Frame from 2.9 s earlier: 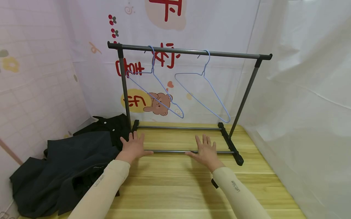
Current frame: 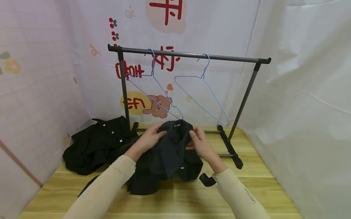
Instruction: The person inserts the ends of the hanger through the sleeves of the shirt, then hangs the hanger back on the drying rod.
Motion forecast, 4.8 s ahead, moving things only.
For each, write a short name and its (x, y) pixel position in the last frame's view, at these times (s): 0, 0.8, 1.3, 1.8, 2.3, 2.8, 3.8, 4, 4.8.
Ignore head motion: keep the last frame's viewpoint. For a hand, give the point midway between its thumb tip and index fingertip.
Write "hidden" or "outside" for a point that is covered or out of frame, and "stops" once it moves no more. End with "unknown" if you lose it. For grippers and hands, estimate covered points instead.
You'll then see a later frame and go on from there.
dark gray button-up shirt: (163, 158) (167, 160) (169, 160) (173, 159) (172, 156) (175, 155) (166, 153) (165, 157) (167, 163)
left hand: (168, 130) (146, 156) (141, 154) (163, 139) (167, 128) (158, 140) (134, 130) unknown
right hand: (190, 132) (196, 151) (194, 148) (196, 142) (193, 142) (206, 138) (204, 140) (199, 147) (193, 152)

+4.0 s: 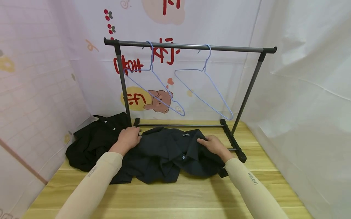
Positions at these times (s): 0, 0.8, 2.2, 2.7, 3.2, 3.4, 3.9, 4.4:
light blue wire hanger: (203, 88) (203, 88) (203, 88) (204, 88) (208, 82) (212, 80) (225, 104) (223, 129)
right hand: (202, 143) (196, 147) (204, 104) (216, 89) (224, 87) (230, 88) (246, 111) (248, 128)

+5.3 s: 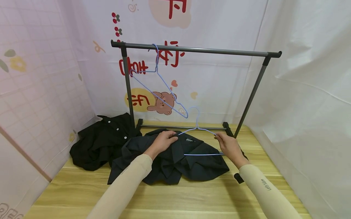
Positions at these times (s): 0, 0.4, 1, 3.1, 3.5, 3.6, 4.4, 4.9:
dark gray button-up shirt: (170, 159) (171, 159) (173, 160) (169, 143) (172, 149) (172, 149) (171, 150) (169, 152)
light blue wire hanger: (197, 141) (189, 146) (192, 147) (224, 139) (215, 140) (214, 139) (212, 140) (201, 141)
left hand: (179, 137) (186, 137) (189, 138) unknown
right hand: (217, 138) (207, 142) (189, 140) (224, 129) (215, 131) (213, 132) (212, 132) (199, 134)

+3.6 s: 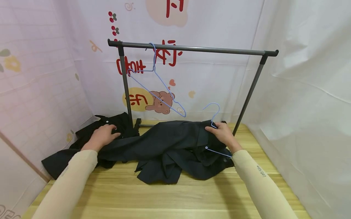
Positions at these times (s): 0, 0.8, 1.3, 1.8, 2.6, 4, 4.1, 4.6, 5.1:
dark gray button-up shirt: (170, 148) (169, 149) (167, 152) (170, 153) stops
light blue wire hanger: (212, 138) (210, 139) (199, 140) (200, 140) (192, 141) (182, 136) (182, 135) (179, 134) (178, 135)
left hand: (116, 132) (138, 133) (146, 124) (174, 133) (185, 131) (171, 127) (171, 126) (169, 126) (170, 131)
right hand: (211, 130) (210, 131) (197, 133) (197, 132) (192, 133) (205, 149) (203, 149) (218, 139) (220, 135)

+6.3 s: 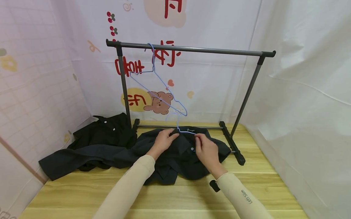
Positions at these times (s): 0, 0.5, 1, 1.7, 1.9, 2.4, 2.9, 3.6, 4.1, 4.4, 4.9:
dark gray button-up shirt: (173, 156) (174, 157) (176, 148) (176, 154) (177, 154) (176, 156) (176, 156) (177, 155) (176, 153) (176, 154) (179, 150)
light blue wire hanger: (181, 138) (181, 140) (199, 123) (187, 130) (186, 130) (183, 132) (183, 132) (186, 131) (185, 129) (184, 130) (195, 127)
left hand: (179, 133) (178, 137) (157, 132) (164, 121) (176, 125) (171, 131) (171, 131) (165, 130) (161, 125) (175, 124) (157, 125)
right hand: (197, 137) (204, 143) (225, 125) (213, 131) (211, 131) (207, 134) (205, 135) (211, 134) (210, 133) (208, 133) (219, 133)

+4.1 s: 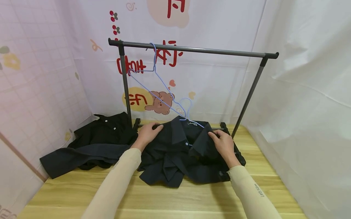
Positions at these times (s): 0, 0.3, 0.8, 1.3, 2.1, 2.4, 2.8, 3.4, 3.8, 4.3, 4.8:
dark gray button-up shirt: (177, 154) (176, 154) (179, 151) (180, 147) (192, 138) (194, 139) (190, 140) (186, 141) (184, 144) (184, 145) (184, 141)
light blue wire hanger: (186, 130) (185, 131) (196, 128) (208, 127) (231, 116) (231, 116) (229, 117) (235, 119) stops
left hand: (162, 125) (176, 125) (157, 125) (137, 130) (99, 122) (115, 116) (152, 145) (124, 124) (119, 125) (143, 174) unknown
right hand: (211, 135) (209, 134) (220, 134) (230, 138) (250, 134) (249, 136) (248, 137) (252, 140) (248, 140) stops

